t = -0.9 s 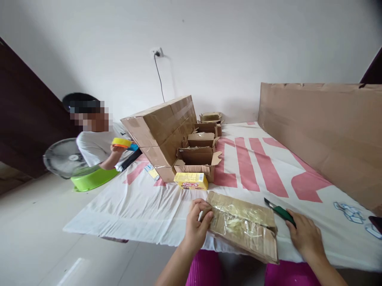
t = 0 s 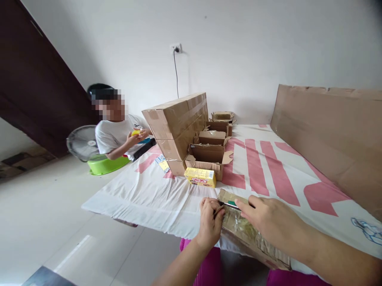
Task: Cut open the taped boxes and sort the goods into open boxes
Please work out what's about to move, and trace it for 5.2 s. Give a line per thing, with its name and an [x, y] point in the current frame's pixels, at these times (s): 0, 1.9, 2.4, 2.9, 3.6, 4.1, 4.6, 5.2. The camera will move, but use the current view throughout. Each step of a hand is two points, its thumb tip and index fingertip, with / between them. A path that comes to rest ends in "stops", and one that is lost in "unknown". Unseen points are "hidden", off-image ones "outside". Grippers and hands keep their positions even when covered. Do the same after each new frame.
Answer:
small cardboard box with ragged flaps: [251, 232] [278, 252] [274, 248] [274, 246] [274, 246] [271, 240] stops
green utility knife: [232, 204] hidden [283, 224] hidden hidden hidden [344, 247] [344, 247]
left hand: [221, 208]/[220, 214] [238, 222]/[241, 222] [240, 220]/[238, 221] [236, 243]/[237, 249] [256, 242]/[260, 223] [256, 232]/[253, 207] [250, 229]/[241, 200] [257, 236]/[250, 230]

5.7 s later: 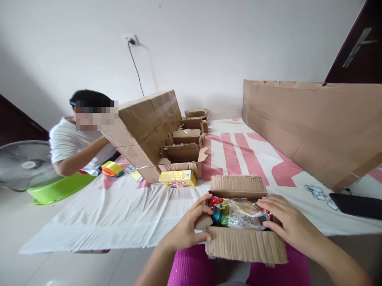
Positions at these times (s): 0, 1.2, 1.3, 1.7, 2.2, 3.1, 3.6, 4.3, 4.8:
small cardboard box with ragged flaps: [242, 220] [239, 214] [238, 214] [242, 213] [231, 215] [213, 200] [230, 188] [234, 184] [233, 187]
colorful plastic food packet: [239, 214] [259, 174] [290, 158] [311, 170] [330, 175] [266, 199] [278, 213] stops
left hand: [214, 241]/[212, 219] [205, 219]/[207, 217] [200, 219]/[207, 218] [221, 231]/[231, 224] [211, 219]/[216, 225] [199, 197]/[200, 188] [233, 205]/[236, 202] [209, 202]/[203, 190] [209, 202]/[202, 200]
right hand: [265, 219]/[257, 205] [285, 182]/[277, 182] [312, 179]/[302, 175] [330, 191]/[326, 187] [349, 200]/[336, 191] [281, 201]/[279, 204] [243, 219]/[247, 193] [242, 202]/[244, 192] [241, 205]/[241, 196]

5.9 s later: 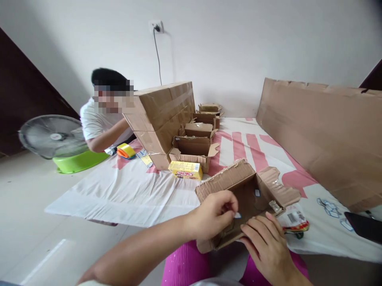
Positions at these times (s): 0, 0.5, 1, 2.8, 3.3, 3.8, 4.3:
small cardboard box with ragged flaps: [245, 205] [239, 212] [240, 212] [232, 196] [225, 194] [223, 189] [221, 189]
left hand: [231, 214]/[235, 215] [253, 199]/[257, 195] [250, 204]/[251, 204] [228, 227]/[233, 227] [210, 219]/[222, 217] [210, 212]/[221, 210] [208, 212]/[220, 211]
right hand: [246, 235]/[240, 229] [250, 239]/[242, 231] [251, 240]/[243, 232] [234, 188]/[235, 181] [293, 188]/[291, 187] [341, 223]/[345, 224] [344, 227]/[350, 229]

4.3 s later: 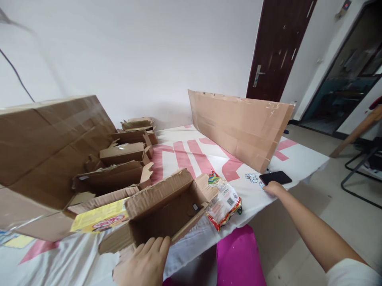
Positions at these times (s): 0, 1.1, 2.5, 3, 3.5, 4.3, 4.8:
small cardboard box with ragged flaps: [164, 214] [177, 223] [171, 217] [163, 242] [97, 247] [80, 260] [80, 260]
colorful plastic food packet: [223, 204] [223, 204] [223, 204] [223, 204] [223, 204] [212, 208] [196, 226]
left hand: [150, 255]/[168, 241] [181, 257]/[181, 257] [161, 259]/[177, 245] outside outside/[48, 267] [185, 252]/[176, 226] [179, 259]/[180, 251]
right hand: [262, 187]/[265, 186] [183, 217]/[181, 211] [264, 187]/[266, 187] unknown

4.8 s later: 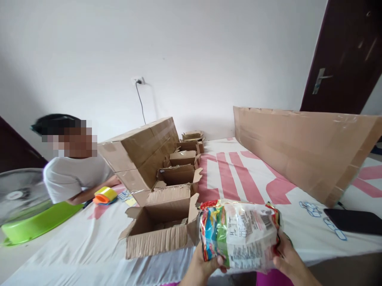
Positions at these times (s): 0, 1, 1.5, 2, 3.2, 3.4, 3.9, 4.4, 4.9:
small cardboard box with ragged flaps: [163, 223] [163, 223] [163, 223] [163, 223] [173, 197] [172, 200] [174, 199] [173, 199] [178, 193]
colorful plastic food packet: [240, 235] [215, 163] [184, 263] hidden [172, 227] [171, 230] [173, 229] [172, 231] [176, 222]
left hand: [223, 259]/[222, 253] [207, 165]/[205, 163] [168, 285]/[169, 261] unknown
right hand: [272, 251]/[260, 223] [226, 168]/[226, 170] [225, 258]/[220, 238] [205, 261]/[200, 250] [196, 230]/[195, 220] [199, 233]/[196, 224] [195, 235]/[197, 219] [193, 241]/[197, 220] [196, 230]/[198, 213]

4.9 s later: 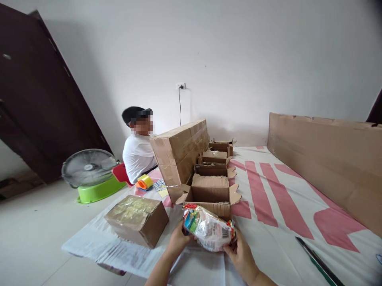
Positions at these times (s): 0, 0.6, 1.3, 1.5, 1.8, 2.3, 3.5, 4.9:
small cardboard box with ragged flaps: [208, 195] [213, 180] [212, 172] stops
colorful plastic food packet: [209, 228] [212, 204] [212, 192] [211, 193] [211, 194] [208, 204] [209, 201] [208, 199]
cardboard box sealed with shiny yellowish tape: [137, 220] [137, 220] [137, 220] [137, 220] [137, 220] [137, 220] [137, 220] [175, 250]
left hand: [196, 235]/[193, 222] [204, 211]/[200, 200] [201, 199]/[193, 193] [200, 200]/[192, 191] [202, 207]/[197, 193] [195, 206]/[189, 194] [198, 200]/[195, 193] [154, 234]/[151, 228]
right hand: [225, 242]/[228, 224] [226, 215]/[226, 203] [223, 198]/[226, 196] [226, 202]/[229, 197] [231, 223]/[230, 213] [237, 244]/[236, 228] [223, 213]/[225, 202] unknown

